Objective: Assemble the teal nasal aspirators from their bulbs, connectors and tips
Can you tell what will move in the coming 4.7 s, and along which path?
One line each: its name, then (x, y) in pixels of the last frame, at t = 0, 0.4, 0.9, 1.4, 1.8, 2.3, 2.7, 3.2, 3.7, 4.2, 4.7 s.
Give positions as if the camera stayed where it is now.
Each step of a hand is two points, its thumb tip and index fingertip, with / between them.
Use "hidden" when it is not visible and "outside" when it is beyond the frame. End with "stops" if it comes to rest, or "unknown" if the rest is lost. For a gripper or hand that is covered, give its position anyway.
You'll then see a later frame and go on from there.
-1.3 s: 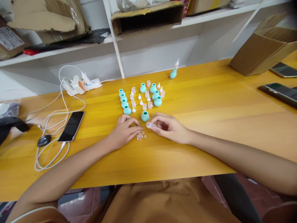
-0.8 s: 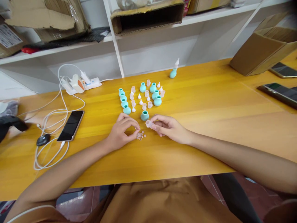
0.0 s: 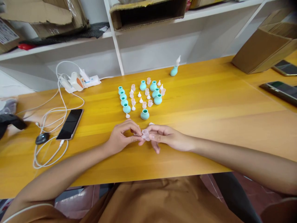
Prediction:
clear plastic connector: (146, 134) (146, 138) (146, 142) (146, 144) (145, 144) (145, 144) (145, 143) (146, 142) stops
left hand: (144, 140)/(140, 136) (145, 144)/(141, 140) (146, 149)/(141, 145) (147, 153)/(140, 147) (147, 152)/(141, 147) (145, 152)/(142, 147) (146, 151)/(142, 147) (146, 148)/(142, 146) stops
right hand: (149, 136)/(144, 138) (149, 140)/(143, 141) (149, 143)/(145, 144) (149, 146)/(145, 148) (149, 146)/(144, 148) (149, 146)/(144, 147) (149, 145)/(145, 148) (149, 144)/(145, 146) stops

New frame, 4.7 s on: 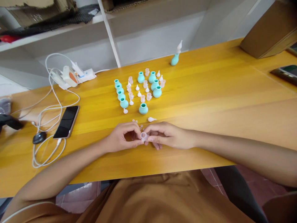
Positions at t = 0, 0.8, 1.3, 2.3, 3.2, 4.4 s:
clear plastic connector: (144, 136) (137, 134) (136, 129) (138, 128) (139, 133) (139, 136)
white pointed tip: (151, 120) (150, 119) (149, 123) (148, 128) (147, 133) (148, 134)
left hand: (143, 143)/(140, 140) (138, 139)/(141, 133) (137, 134)/(139, 129) (137, 130)/(139, 125) (142, 137)/(141, 133) (143, 145)/(140, 132)
right hand: (147, 140)/(144, 141) (154, 122)/(152, 122) (149, 127)/(150, 125) (148, 132)/(148, 130) (148, 137)/(150, 134) (150, 140)/(153, 142)

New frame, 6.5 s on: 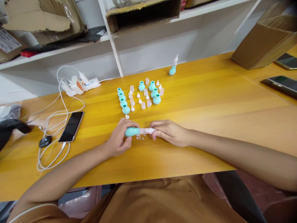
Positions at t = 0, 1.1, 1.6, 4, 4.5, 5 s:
clear plastic connector: (143, 131) (145, 138) (147, 143) hidden (190, 64) (186, 63)
white pointed tip: (150, 131) (151, 140) (152, 144) hidden (194, 58) (188, 58)
teal bulb: (132, 132) (135, 139) (136, 143) (185, 72) (187, 70) (183, 69)
left hand: (133, 136)/(139, 127) (144, 143)/(141, 136) (146, 149)/(143, 140) (139, 136)/(145, 139) (139, 138)/(145, 140) (139, 139)/(143, 143)
right hand: (153, 134)/(154, 140) (148, 143)/(151, 139) (149, 150)/(152, 144) (186, 61)/(185, 65) (187, 66)/(198, 52) (182, 73)/(185, 69)

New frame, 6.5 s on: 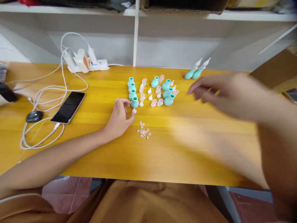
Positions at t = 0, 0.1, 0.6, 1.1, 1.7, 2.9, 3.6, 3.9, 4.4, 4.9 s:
white pointed tip: (134, 111) (134, 111) (141, 119) (149, 130) (154, 121) (150, 130) (150, 128) stops
left hand: (132, 113)/(129, 106) (133, 112)/(129, 106) (134, 114)/(135, 113) (147, 134)/(147, 132) (139, 122)/(140, 122) (149, 135)/(145, 131) (145, 129)/(145, 127) stops
right hand: (198, 93)/(194, 93) (172, 115)/(169, 118) (158, 124)/(154, 125) (147, 137)/(149, 129) (152, 122)/(150, 122) (154, 133)/(151, 131) (155, 131)/(152, 127) stops

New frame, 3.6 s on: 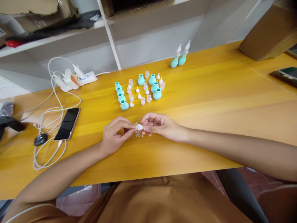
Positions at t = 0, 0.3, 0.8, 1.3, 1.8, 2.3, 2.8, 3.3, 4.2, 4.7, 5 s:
white pointed tip: (140, 127) (140, 127) (140, 127) (140, 127) (147, 113) stops
clear plastic connector: (149, 98) (149, 98) (149, 98) (149, 98) (149, 98) (149, 98) (149, 99) (150, 107) (152, 125) (149, 124) (145, 124)
left hand: (136, 129)/(135, 128) (136, 129)/(137, 126) (135, 129)/(137, 127) (136, 129)/(136, 127) (117, 112)/(120, 109) (127, 122)/(131, 124) (132, 126)/(139, 124) (134, 127)/(139, 125) (133, 126)/(134, 125) (135, 126)/(134, 124) (139, 132)/(137, 128)
right hand: (144, 129)/(143, 125) (144, 129)/(143, 124) (145, 129)/(143, 125) (144, 129)/(143, 126) (151, 113)/(150, 114) (158, 106)/(147, 102) (154, 107)/(145, 104) (154, 114)/(146, 112) (146, 134)/(147, 127) (147, 130)/(141, 126) (146, 127)/(138, 124)

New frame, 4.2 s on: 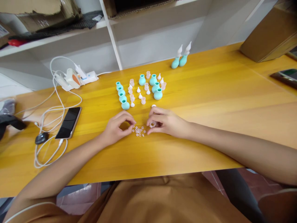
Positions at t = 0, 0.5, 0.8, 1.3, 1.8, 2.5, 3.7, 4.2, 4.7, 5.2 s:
clear plastic connector: (152, 125) (150, 124) (145, 124) (146, 130) (146, 131) (145, 132) (146, 127) (147, 124) (147, 125) (145, 133)
small clear ring: hidden (135, 126) (140, 128) (141, 131) hidden hidden hidden hidden hidden hidden
left hand: (134, 125)/(135, 125) (136, 126)/(134, 123) (140, 132)/(138, 128) (141, 133)/(139, 133) (142, 138)/(140, 136) (140, 135)/(141, 132) (138, 131)/(146, 124) (138, 134)/(148, 121) (138, 134)/(148, 122) (143, 141)/(143, 122)
right hand: (147, 134)/(148, 127) (147, 129)/(142, 126) (146, 127)/(139, 124) (145, 134)/(146, 132) (143, 136)/(143, 130) (144, 138)/(143, 132) (144, 133)/(145, 127) (146, 130)/(149, 123) (146, 130)/(150, 123) (144, 142)/(147, 133)

